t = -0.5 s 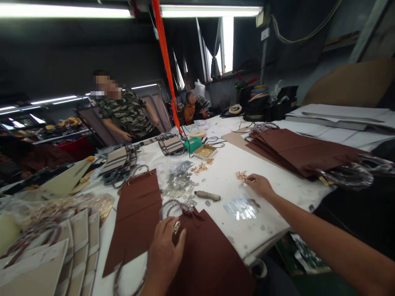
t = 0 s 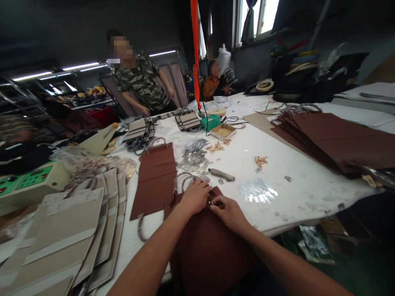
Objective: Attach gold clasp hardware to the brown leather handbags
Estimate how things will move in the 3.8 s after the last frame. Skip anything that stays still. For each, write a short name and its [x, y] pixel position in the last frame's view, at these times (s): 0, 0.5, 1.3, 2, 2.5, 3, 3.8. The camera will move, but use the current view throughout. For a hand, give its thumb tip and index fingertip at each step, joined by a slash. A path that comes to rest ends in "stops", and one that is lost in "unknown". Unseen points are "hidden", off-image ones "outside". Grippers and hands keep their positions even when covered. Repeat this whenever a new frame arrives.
brown leather handbag panel with beige backing: [213, 243] [201, 231] [216, 243] [216, 262] [201, 257] [221, 268] [214, 259]
small gold clasp fitting: [210, 202] [213, 195] [218, 182] [221, 204] [218, 218] [223, 214] [219, 210]
left hand: [209, 193]/[213, 190] [223, 191]/[218, 177] [214, 199]/[208, 194] [215, 213]/[212, 209] [220, 227]/[211, 221] [215, 217]/[217, 216] [215, 216]/[216, 216]
right hand: [213, 206]/[213, 207] [208, 203]/[205, 201] [220, 183]/[222, 184] [226, 209]/[222, 206] [224, 224]/[220, 217] [226, 216]/[223, 214] [223, 211]/[220, 209]

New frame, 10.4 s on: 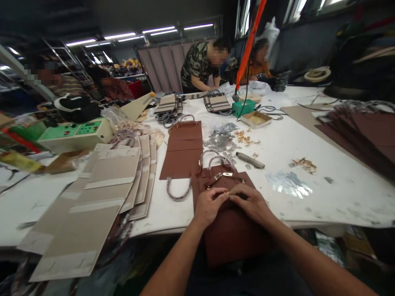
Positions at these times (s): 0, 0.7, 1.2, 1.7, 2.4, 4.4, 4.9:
brown leather handbag panel with beige backing: [233, 218] [235, 215] [232, 214] [231, 210] [234, 206] stops
gold twist lock: [228, 193] [227, 191] [231, 187] [237, 187] [232, 170] [225, 171] [227, 173]
left hand: [226, 194]/[226, 191] [227, 193]/[228, 190] [211, 193]/[201, 180] [220, 186]/[222, 181] [214, 179]/[220, 177] unknown
right hand: [229, 195]/[229, 197] [231, 189]/[229, 194] [234, 188]/[232, 188] [240, 186]/[238, 186] [235, 172]/[229, 171] [230, 176]/[225, 177] [229, 175]/[228, 179]

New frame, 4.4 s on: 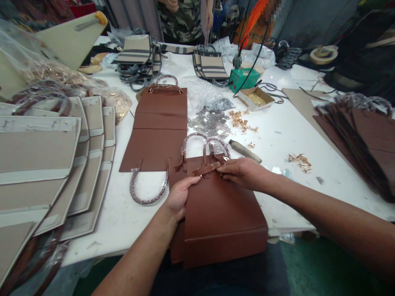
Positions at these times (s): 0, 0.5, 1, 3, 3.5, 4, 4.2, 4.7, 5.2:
brown leather handbag panel with beige backing: [223, 210] [224, 211] [223, 212] [231, 177] outside stops
brown leather handbag panel with beige backing: [177, 243] [177, 243] [177, 243] [177, 243] [177, 243] [177, 243] [177, 243] [213, 214] [214, 214]
small gold clasp fitting: hidden hidden hidden hidden hidden hidden hidden [294, 148] [219, 189]

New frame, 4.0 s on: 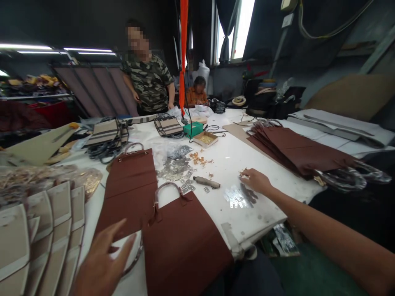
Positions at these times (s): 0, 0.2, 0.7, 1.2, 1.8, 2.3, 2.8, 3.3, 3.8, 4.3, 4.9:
brown leather handbag panel with beige backing: [184, 245] [184, 245] [188, 254] [190, 255] [192, 256] [198, 258] [193, 260] [192, 265] [191, 269] [192, 264] [197, 242]
small gold clasp fitting: hidden hidden [239, 168] [186, 227] [183, 226] [185, 225] [165, 225] [163, 226] [161, 228] [160, 227] [165, 220]
right hand: [242, 178]/[241, 175] [241, 175]/[240, 174] [238, 168]/[239, 170] [184, 217]/[183, 224] [182, 229]/[180, 222] [184, 222]/[186, 217] [166, 228]/[166, 225] [165, 230]/[164, 229] [163, 231]/[163, 233] [160, 227]/[164, 227] [233, 168]/[233, 166]

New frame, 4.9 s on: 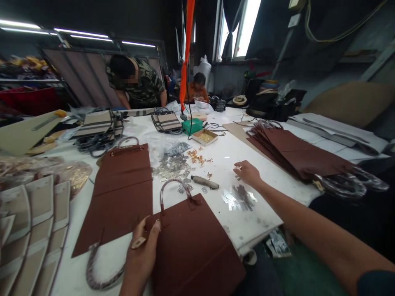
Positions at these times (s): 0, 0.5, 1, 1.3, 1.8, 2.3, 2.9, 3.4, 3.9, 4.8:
brown leather handbag panel with beige backing: [193, 248] [199, 253] [198, 263] [202, 267] [203, 280] [205, 280] [202, 276] [201, 277] [197, 268] [197, 266]
small gold clasp fitting: hidden [231, 162] [211, 184] [195, 201] [202, 209] [207, 214] [203, 214] [201, 217] stops
left hand: [156, 223]/[146, 217] [186, 210]/[186, 199] [202, 203]/[201, 204] [194, 196]/[192, 193] [196, 218]/[191, 218] [201, 218]/[198, 220] [200, 218]/[197, 218] stops
right hand: [233, 169]/[232, 167] [232, 164]/[231, 164] [191, 228]/[185, 224] [196, 205]/[191, 198] [203, 212]/[201, 209] [210, 218]/[206, 215] [206, 218]/[202, 215] [205, 220]/[202, 220] [202, 221]/[201, 221] [206, 222]/[204, 219]

